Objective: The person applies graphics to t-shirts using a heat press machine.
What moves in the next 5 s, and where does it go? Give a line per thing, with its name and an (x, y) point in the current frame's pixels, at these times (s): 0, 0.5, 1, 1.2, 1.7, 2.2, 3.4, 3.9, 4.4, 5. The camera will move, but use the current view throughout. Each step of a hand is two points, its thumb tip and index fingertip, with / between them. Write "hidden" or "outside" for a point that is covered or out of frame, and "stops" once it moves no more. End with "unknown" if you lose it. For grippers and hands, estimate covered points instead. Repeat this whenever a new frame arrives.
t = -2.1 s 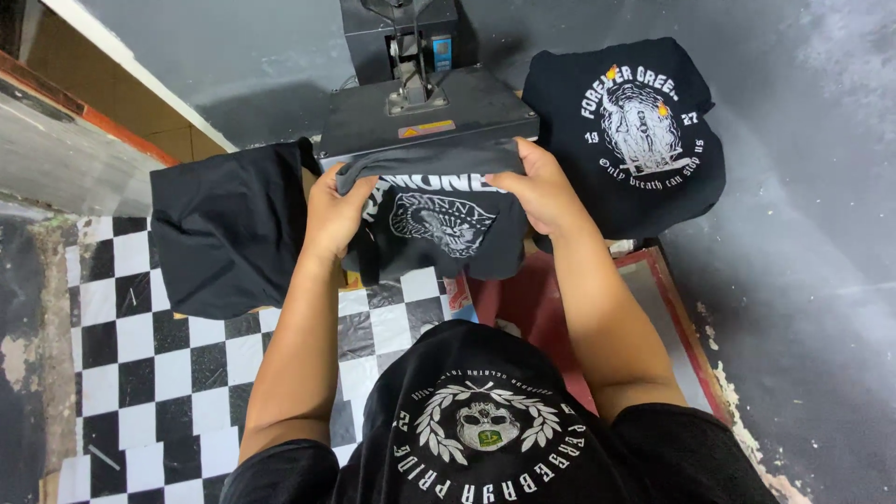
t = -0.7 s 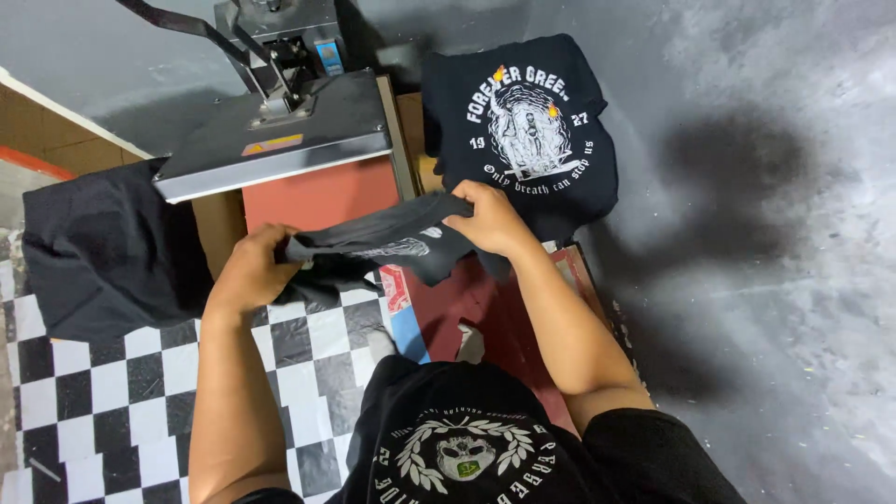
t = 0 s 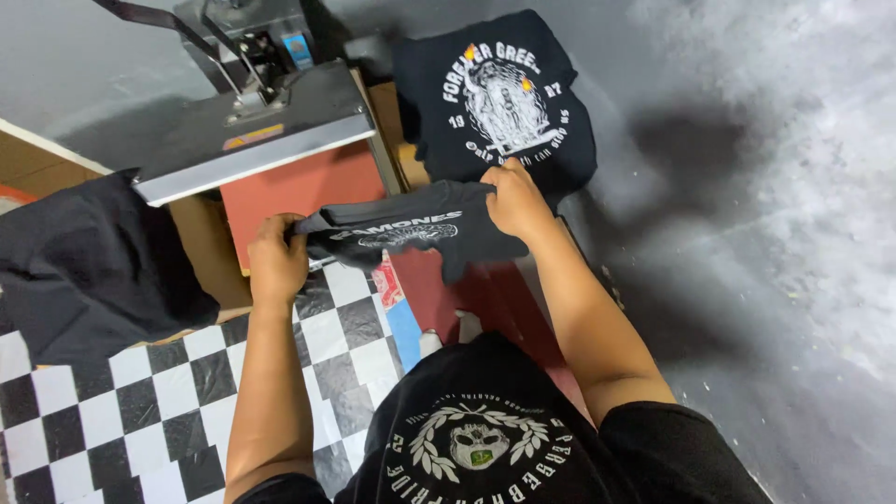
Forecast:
black Ramones t-shirt: (409, 237) (425, 234) (510, 183) (510, 138) (481, 143) (533, 133) stops
black Metallica t-shirt: (95, 269) (95, 269) (95, 269) (95, 269) (95, 269) (95, 269) (97, 286) (124, 280) (116, 267) (98, 260)
left hand: (300, 233)/(300, 216) (313, 224)/(305, 216) (405, 70)/(393, 90) outside (461, 182)/(448, 151) (395, 213)/(382, 200) (13, 384)/(12, 378) (85, 327)/(80, 324) outside outside
right hand: (489, 194)/(486, 185) (535, 171)/(536, 163) (651, 5)/outside outside (487, 135)/(493, 109) (419, 175)/(418, 157) (58, 349)/(54, 336) (27, 273)/(14, 266) (27, 272)/(16, 253) outside

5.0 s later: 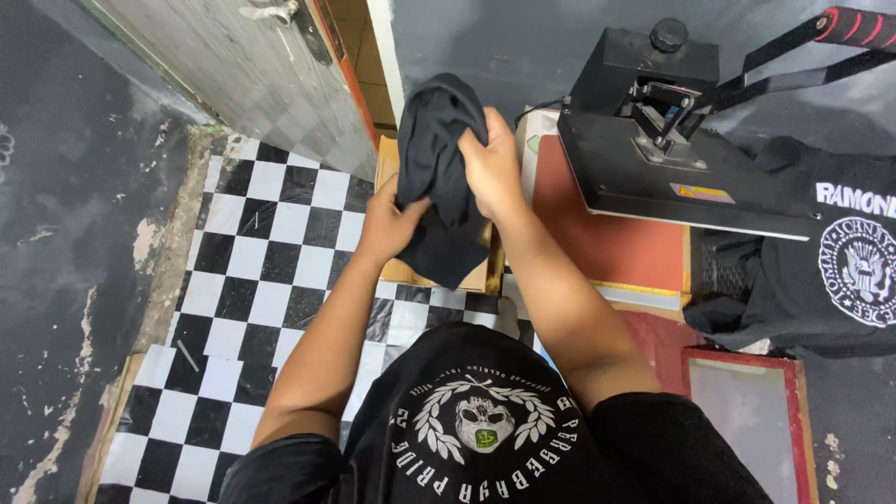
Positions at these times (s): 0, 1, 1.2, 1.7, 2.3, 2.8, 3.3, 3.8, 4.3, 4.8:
black Metallica t-shirt: (440, 179) (455, 203) (463, 223) (569, 253) (669, 300) (723, 291) (744, 324) (765, 320) (791, 308) (777, 317)
left hand: (427, 201)/(423, 178) (409, 187)/(420, 170) (424, 175)/(432, 162) (575, 216)/(566, 203) (735, 242)/(739, 188) (757, 314)/(752, 302) (805, 276)/(798, 283) (833, 284)/(817, 294) (855, 280)/(819, 281) (855, 305)/(831, 287)
right hand: (461, 127)/(459, 113) (476, 167)/(476, 137) (478, 207)/(495, 145) (656, 202)/(652, 183) (746, 262)/(744, 230) outside/(850, 240) (895, 289)/outside outside/(894, 290) outside outside

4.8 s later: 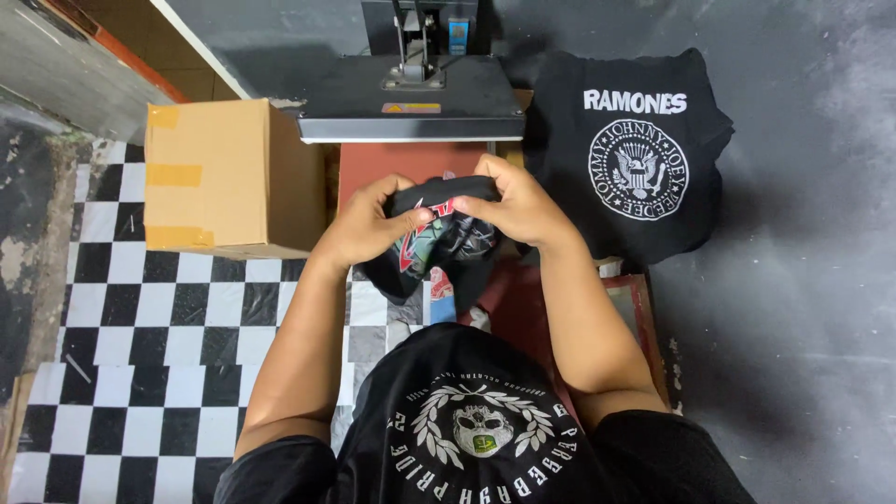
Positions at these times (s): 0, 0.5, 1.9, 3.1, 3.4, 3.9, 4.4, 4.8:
black Metallica t-shirt: (441, 238) (397, 240) (391, 231) (408, 231) (402, 227) (386, 242) (381, 252) (402, 227)
left hand: (427, 213)/(420, 201) (362, 196)/(361, 201) (344, 185)/(346, 187) (378, 201)/(370, 195) (367, 197)/(364, 196) (379, 235)/(383, 203) (372, 242)/(378, 217) (370, 228)/(363, 196)
right hand: (457, 206)/(469, 194) (416, 226)/(427, 214) (425, 210)/(434, 204) (438, 196)/(442, 193) (434, 197)/(433, 190) (410, 224)/(406, 211) (395, 242)/(385, 202) (412, 202)/(414, 189)

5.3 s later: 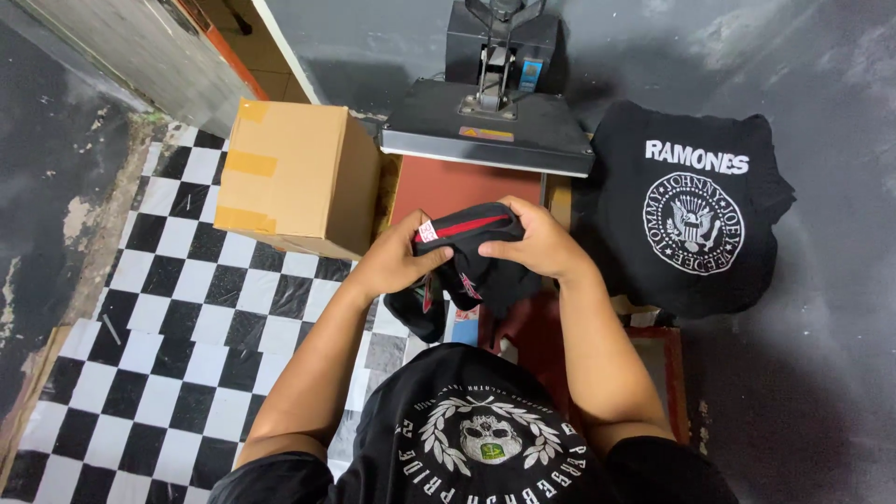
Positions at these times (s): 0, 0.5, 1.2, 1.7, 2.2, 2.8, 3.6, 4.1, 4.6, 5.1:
black Metallica t-shirt: (465, 263) (470, 268) (452, 269) (451, 262) (472, 269) (479, 268) (444, 285) (438, 265) (447, 253) (466, 272)
left hand: (449, 252)/(436, 237) (442, 257)/(426, 243) (426, 255)/(422, 222) (428, 231)/(425, 218) (436, 239)/(436, 226) (445, 245)/(445, 229) (430, 229)/(443, 207) (411, 200)/(417, 191) (417, 200)/(402, 192) (425, 211)/(399, 193)
right hand: (482, 246)/(485, 220) (491, 242)/(496, 225) (498, 252)/(504, 226) (478, 266)/(488, 230) (505, 244)/(512, 214) (510, 239)/(517, 213) (481, 270)/(478, 259) (488, 243)/(490, 241) (496, 251)/(493, 247) (492, 242)/(488, 242)

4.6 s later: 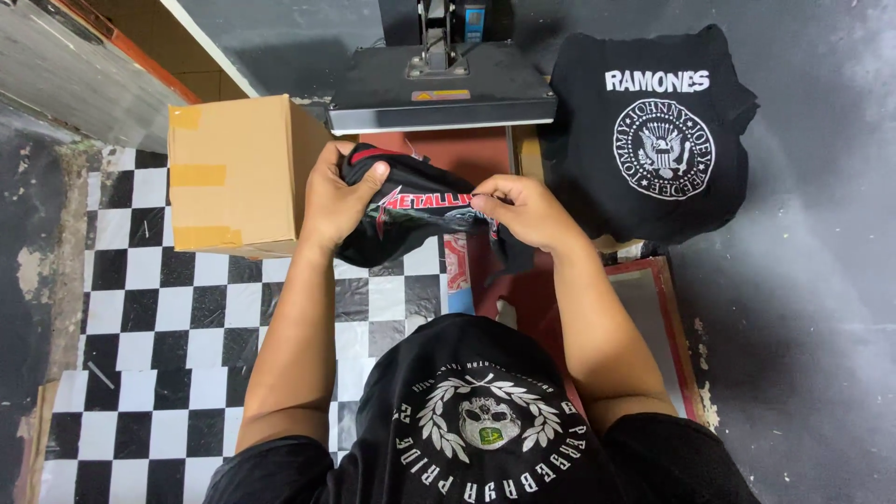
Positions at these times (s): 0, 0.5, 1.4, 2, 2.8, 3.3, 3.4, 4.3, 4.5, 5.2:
black Metallica t-shirt: (427, 214) (451, 230) (462, 240) (445, 228) (456, 217) (462, 216) (462, 216) (458, 223) stops
left hand: (385, 164)/(368, 159) (396, 176)/(365, 162) (411, 204)/(408, 207) (410, 199)/(402, 199) (405, 201)/(401, 191) (411, 201)/(397, 191) (413, 203)/(397, 185) (405, 192)/(402, 191) stops
right hand: (477, 202)/(473, 198) (471, 193)/(466, 194) (484, 199)/(483, 196) (486, 215)/(494, 197) (508, 184)/(509, 183) (501, 188)/(510, 182) (502, 191)/(512, 185) (496, 197)/(501, 193) (497, 192)/(505, 187) (482, 194)/(490, 183)

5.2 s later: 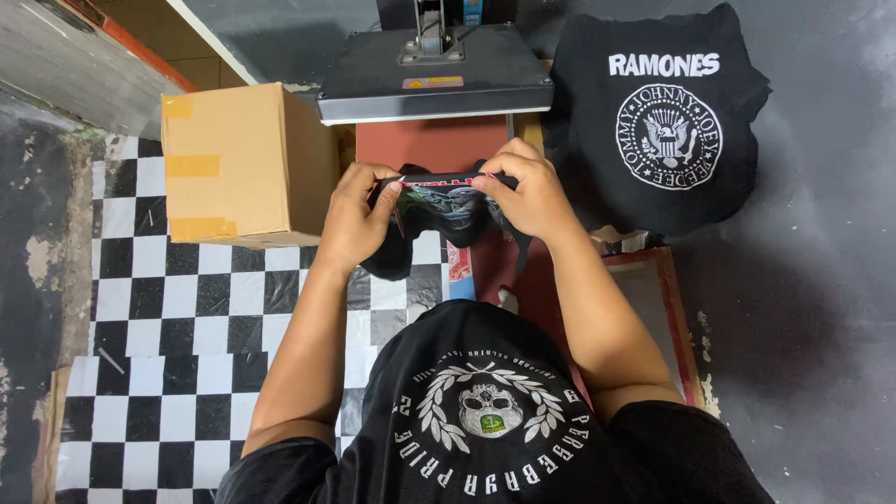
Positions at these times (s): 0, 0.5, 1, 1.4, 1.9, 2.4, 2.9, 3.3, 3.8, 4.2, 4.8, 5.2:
left hand: (398, 184)/(394, 178) (405, 186)/(399, 183) (407, 184)/(402, 180) (395, 174)/(397, 181) (399, 181)/(402, 193) (416, 187)/(419, 194) (413, 197)/(419, 193) (419, 193)/(415, 195) (410, 181)/(409, 184) (426, 198)/(420, 190) (422, 198)/(418, 192) (396, 173)/(395, 182)
right hand: (474, 185)/(483, 172) (480, 188)/(484, 176) (480, 186)/(484, 178) (480, 188)/(481, 180) (480, 191)/(478, 184) (476, 195)/(475, 182) (478, 189)/(477, 187) (474, 194)/(474, 191) (476, 202)/(480, 189) (480, 186)/(480, 187) (472, 195)/(474, 185) (486, 169)/(490, 166)

